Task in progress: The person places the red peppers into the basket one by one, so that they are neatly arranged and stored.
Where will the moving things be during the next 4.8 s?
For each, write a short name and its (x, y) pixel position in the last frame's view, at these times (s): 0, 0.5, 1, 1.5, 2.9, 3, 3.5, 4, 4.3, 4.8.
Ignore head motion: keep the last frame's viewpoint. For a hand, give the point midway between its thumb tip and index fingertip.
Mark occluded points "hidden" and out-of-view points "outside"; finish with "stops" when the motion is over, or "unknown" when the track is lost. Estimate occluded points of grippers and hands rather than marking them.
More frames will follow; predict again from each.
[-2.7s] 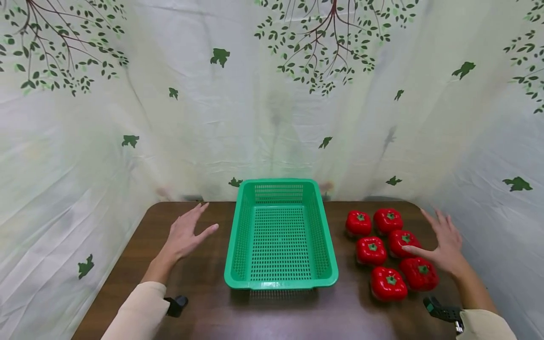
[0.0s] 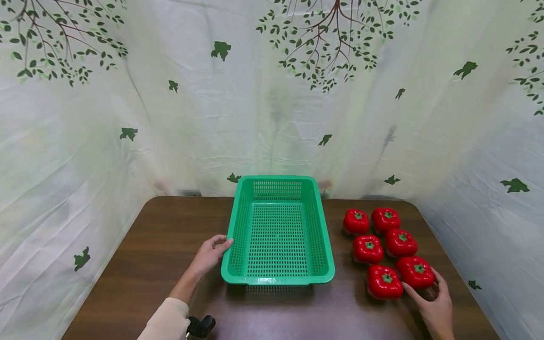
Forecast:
red bell pepper: (416, 272) (416, 272) (417, 273) (421, 276) (429, 256) (427, 253) (418, 242) (402, 231) (393, 227) (378, 218)
right hand: (411, 273) (412, 270) (414, 273) (419, 276) (426, 254) (424, 251) (415, 240) (400, 230) (392, 224) (378, 217)

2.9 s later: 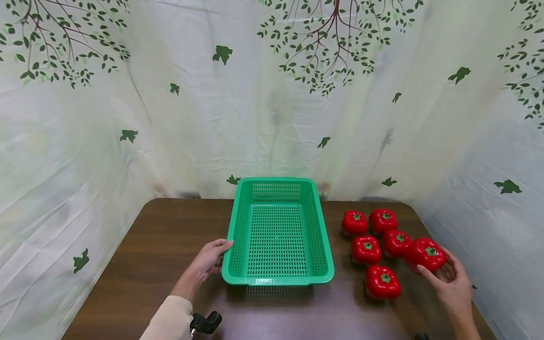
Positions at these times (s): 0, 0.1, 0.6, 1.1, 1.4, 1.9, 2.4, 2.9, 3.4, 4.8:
red bell pepper: (426, 255) (424, 252) (415, 241) (400, 231) (391, 227) (377, 218) (365, 216) (349, 209) (338, 205) (305, 202)
right hand: (423, 254) (421, 251) (412, 240) (398, 231) (389, 225) (376, 217) (362, 215) (348, 209) (337, 204) (304, 200)

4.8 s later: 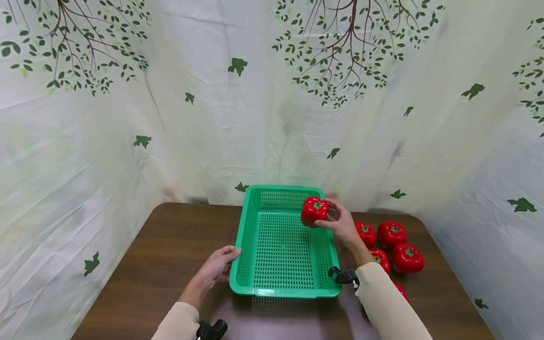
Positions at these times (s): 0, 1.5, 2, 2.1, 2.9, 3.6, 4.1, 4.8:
red bell pepper: (314, 212) (294, 208) (284, 210) (283, 209) (273, 208) (267, 210) stops
right hand: (313, 209) (290, 204) (279, 207) (279, 207) (270, 207) (264, 208) stops

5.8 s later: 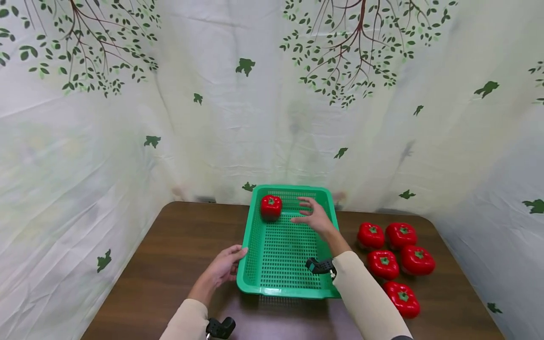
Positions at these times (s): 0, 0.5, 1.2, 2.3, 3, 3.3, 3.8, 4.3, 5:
right hand: (287, 208) (301, 215) (336, 229) (381, 261) (397, 277) (395, 285) (390, 293) (394, 296) (393, 287)

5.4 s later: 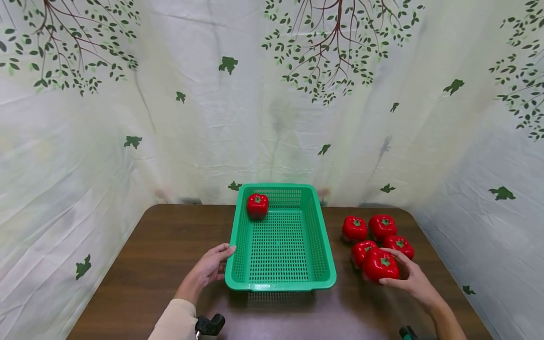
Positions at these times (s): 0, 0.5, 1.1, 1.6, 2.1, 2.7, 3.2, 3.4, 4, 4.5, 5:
red bell pepper: (381, 266) (374, 249) (362, 233) (347, 221) (329, 211) (310, 208) (296, 209) (292, 208) (279, 207) (269, 209) (264, 214)
right hand: (372, 261) (366, 244) (355, 229) (340, 218) (323, 208) (304, 205) (291, 206) (286, 205) (273, 203) (264, 206) (259, 211)

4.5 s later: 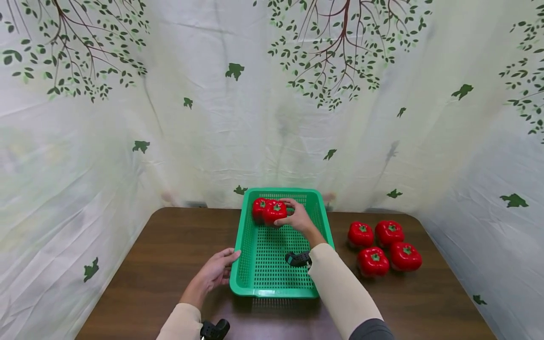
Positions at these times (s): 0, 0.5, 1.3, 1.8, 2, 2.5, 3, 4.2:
red bell pepper: (275, 213) (269, 218) (263, 227) stops
right hand: (269, 210) (264, 216) (258, 225) (256, 226) (256, 226) (257, 227) (263, 222) (302, 225)

